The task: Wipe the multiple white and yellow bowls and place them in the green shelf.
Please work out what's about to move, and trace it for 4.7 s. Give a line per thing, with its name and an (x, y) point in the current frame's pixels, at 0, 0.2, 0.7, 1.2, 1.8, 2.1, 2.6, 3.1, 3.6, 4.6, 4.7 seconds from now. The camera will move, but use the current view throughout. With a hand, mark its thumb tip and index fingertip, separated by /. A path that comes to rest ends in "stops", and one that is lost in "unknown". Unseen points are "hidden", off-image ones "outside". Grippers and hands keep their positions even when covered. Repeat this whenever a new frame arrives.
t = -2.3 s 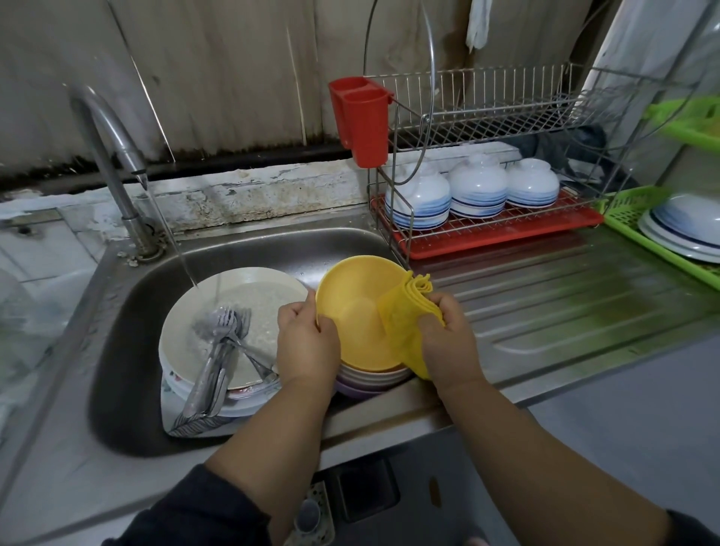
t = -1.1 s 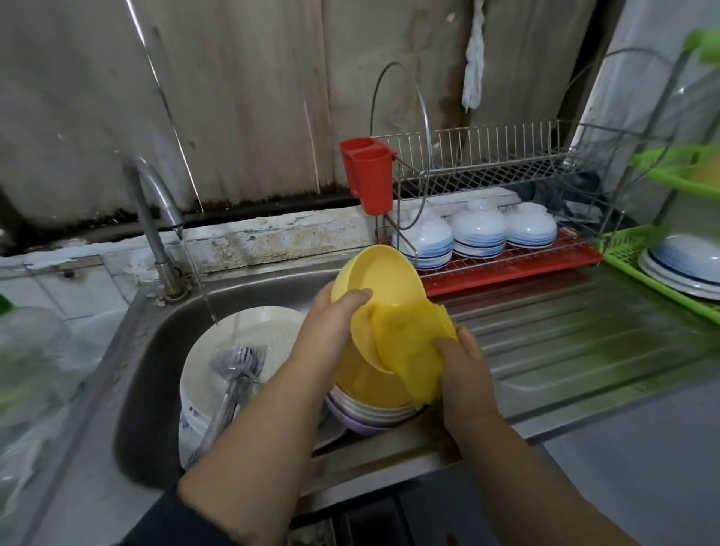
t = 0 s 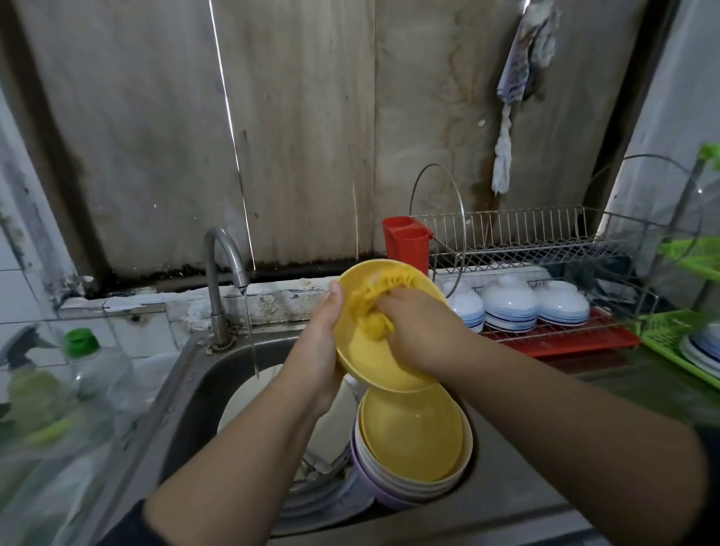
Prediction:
yellow plastic bowl: (388, 326) (386, 327) (370, 305) (368, 293) (384, 278) (396, 252) (388, 259) (399, 238) (381, 255) (328, 322) (317, 332)
yellow cloth: (377, 304) (360, 355) (383, 306) (397, 320) (394, 310) (396, 304) (395, 292) (395, 293) (383, 293) (408, 324) (399, 301)
left hand: (342, 280)/(375, 286) (331, 276)/(368, 290) (316, 269)/(362, 281) (307, 256)/(330, 267) (352, 235)/(356, 235) (370, 230)/(351, 227) (349, 217)/(356, 226) (380, 230)/(351, 231) (359, 215)/(339, 222) (262, 302)/(287, 300) (256, 302)/(276, 306)
right hand: (384, 326)/(364, 307) (365, 365)/(341, 366) (406, 313)/(388, 311) (441, 368)/(374, 302) (435, 331)/(404, 329) (402, 326)/(383, 313) (436, 311)/(391, 303) (394, 308)/(367, 293) (415, 319)/(385, 308) (399, 292)/(382, 302) (399, 273)/(387, 272)

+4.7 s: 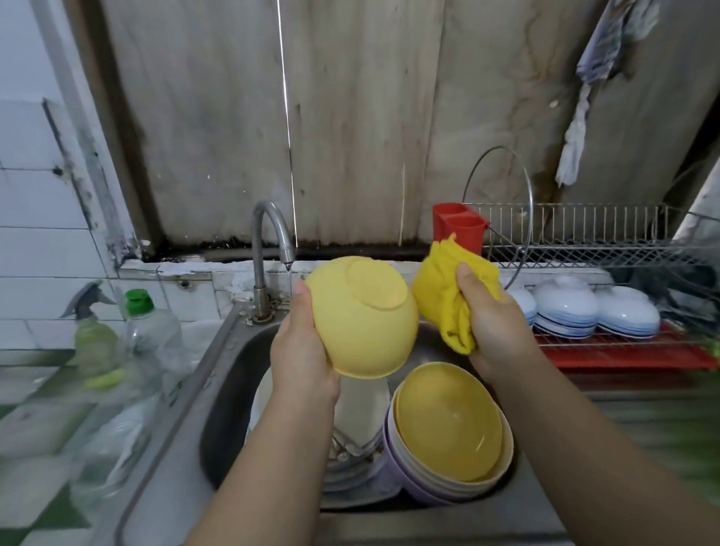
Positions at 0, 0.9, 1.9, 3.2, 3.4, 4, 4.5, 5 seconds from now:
yellow plastic bowl: (361, 316) (364, 339) (369, 313) (397, 280) (398, 296) (414, 279) (595, 435) outside
yellow cloth: (451, 293) (448, 293) (413, 355) (433, 327) (453, 324) (455, 305) (523, 347) (671, 304)
left hand: (303, 280)/(322, 286) (327, 288)/(331, 299) (301, 279)/(320, 273) (378, 261)/(381, 260) (350, 243)/(380, 250) (410, 272)/(494, 281) (490, 284)/(570, 311) (682, 282)/(701, 278)
right hand: (455, 263)/(441, 261) (448, 261)/(438, 267) (421, 287)/(370, 310) (429, 269)/(392, 294) (425, 269)/(399, 286) (448, 256)/(452, 257) (511, 406)/(469, 306) outside/(709, 249)

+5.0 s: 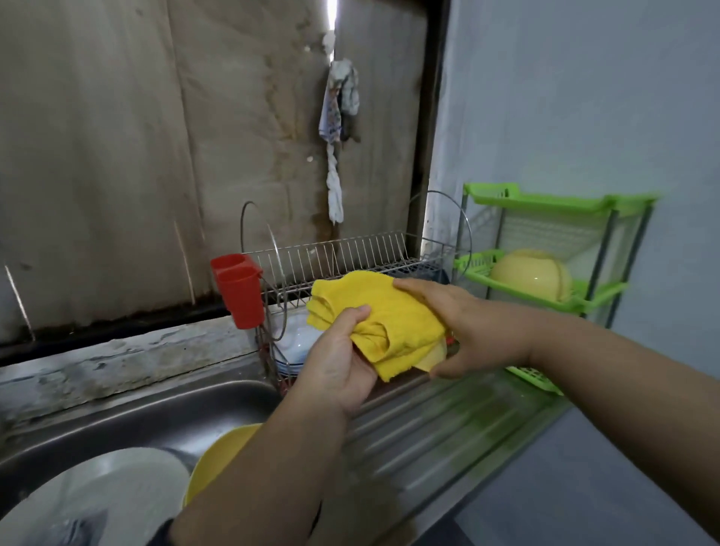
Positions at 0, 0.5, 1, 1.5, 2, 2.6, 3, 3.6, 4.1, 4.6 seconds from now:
yellow plastic bowl: (429, 353) (466, 251) (522, 243) (529, 256) (532, 260) (523, 266) stops
yellow plastic bowl: (225, 459) (225, 459) (225, 459) (225, 459) (225, 459) (225, 459) (225, 459) (262, 480) (254, 483) (250, 475)
yellow cloth: (377, 321) (440, 285) (486, 269) (478, 267) (480, 269) (439, 301) (382, 353) (318, 459) (301, 479) (301, 481)
left hand: (380, 303)/(388, 297) (438, 285)/(436, 281) (486, 259)/(485, 261) (485, 263)/(483, 261) (484, 265)/(481, 261) (409, 278)/(443, 282) (353, 314)/(385, 316) (210, 483)/(189, 463) (189, 501)/(193, 496) (182, 487)/(191, 484)
right hand: (429, 377)/(392, 274) (509, 328)/(467, 257) (534, 288)/(520, 228) (536, 276)/(525, 230) (530, 281)/(517, 242) (427, 285)/(416, 281) (375, 338)/(360, 335) (311, 440)/(321, 422) (302, 461)/(311, 442) (303, 467)/(310, 447)

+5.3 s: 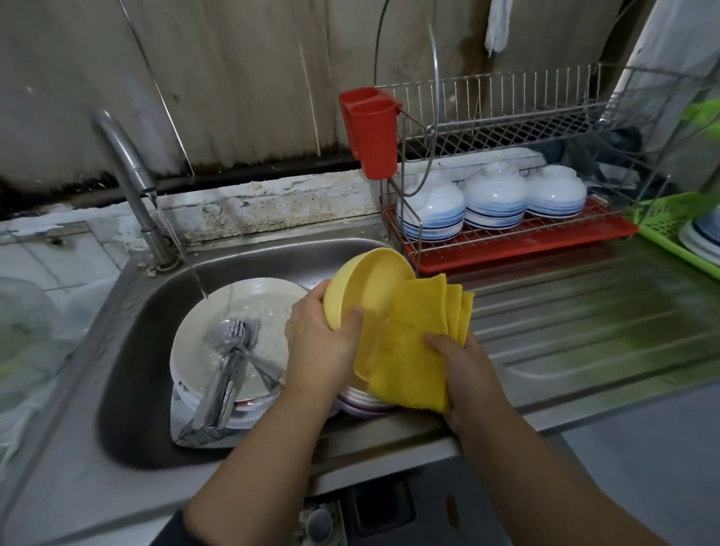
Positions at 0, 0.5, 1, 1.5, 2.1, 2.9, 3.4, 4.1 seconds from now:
yellow plastic bowl: (371, 310) (384, 290) (382, 265) (349, 218) (379, 159) (358, 152) (341, 172) (342, 196)
yellow cloth: (417, 341) (388, 300) (354, 286) (374, 235) (377, 207) (381, 195) (362, 200) (365, 222)
left hand: (361, 296)/(337, 276) (368, 247)/(355, 248) (321, 200)/(378, 224) (294, 136)/(314, 157) (372, 49)/(331, 80) (380, 111)/(304, 108) (304, 106)/(290, 119) (292, 110)/(279, 136)
right hand: (423, 328)/(431, 307) (363, 276)/(364, 269) (346, 297)/(349, 317) (400, 262)/(377, 243) (372, 243)/(364, 237) (412, 238)/(382, 235) (410, 249)/(360, 230) (426, 260)/(368, 249)

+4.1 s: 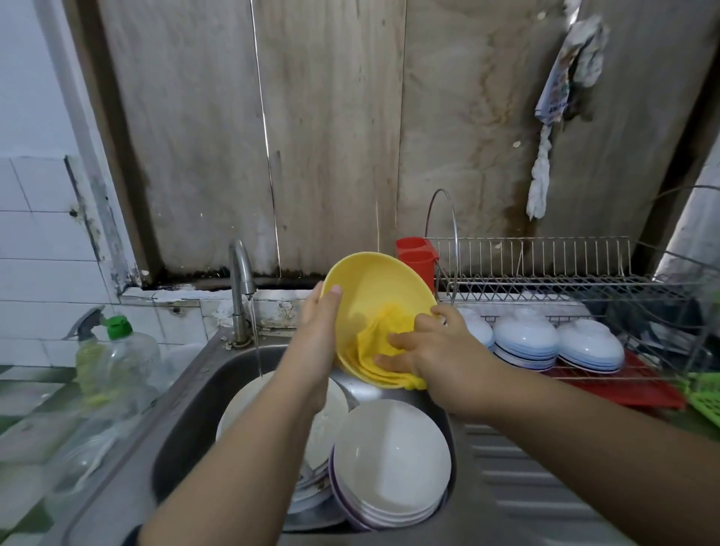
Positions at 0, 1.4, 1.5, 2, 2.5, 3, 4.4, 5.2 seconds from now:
yellow plastic bowl: (379, 319) (321, 373) (322, 371) (331, 377) (336, 384) (331, 344) (359, 312) (377, 479)
yellow cloth: (386, 347) (384, 365) (389, 359) (409, 326) (359, 336) (392, 375) (402, 364) (376, 362)
left hand: (342, 276)/(336, 279) (280, 329)/(297, 338) (280, 329)/(298, 336) (293, 326)/(310, 335) (305, 307)/(332, 334) (272, 298)/(301, 312) (383, 340)/(394, 342) (303, 306)/(400, 328)
right hand: (431, 388)/(384, 368) (374, 347)/(371, 345) (378, 343)/(375, 343) (402, 297)/(394, 304) (335, 306)/(336, 301) (392, 306)/(343, 332) (391, 309)/(357, 329) (344, 395)/(340, 324)

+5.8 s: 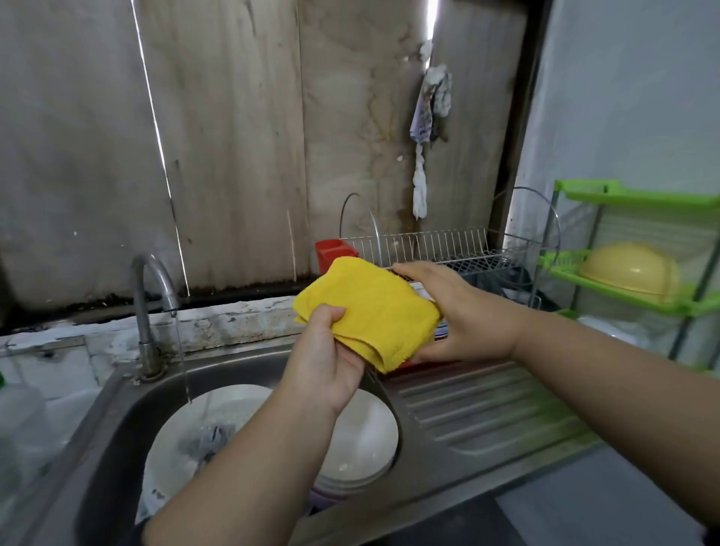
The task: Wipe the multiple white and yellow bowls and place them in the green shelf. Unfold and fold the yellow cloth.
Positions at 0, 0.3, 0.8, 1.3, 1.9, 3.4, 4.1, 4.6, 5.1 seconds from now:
yellow plastic bowl: (412, 358) (430, 259) (555, 240) (620, 243) (639, 250) (617, 259) stops
yellow cloth: (368, 312) (412, 305) (517, 279) (567, 258) (577, 258) (548, 279) (417, 336) (354, 348) (377, 348)
left hand: (349, 302)/(356, 289) (397, 302)/(406, 291) (496, 276)/(500, 271) (561, 244)/(555, 249) (579, 245)/(566, 252) (507, 250)/(551, 259) (397, 301)/(430, 314) (338, 316)/(348, 312) (367, 323)/(383, 319)
right hand: (406, 362)/(387, 263) (443, 333)/(432, 254) (583, 314)/(553, 243) (653, 312)/(621, 245) (635, 273)/(632, 224) (540, 265)/(537, 263) (413, 320)/(410, 330) (367, 331)/(350, 333) (371, 328)/(367, 330)

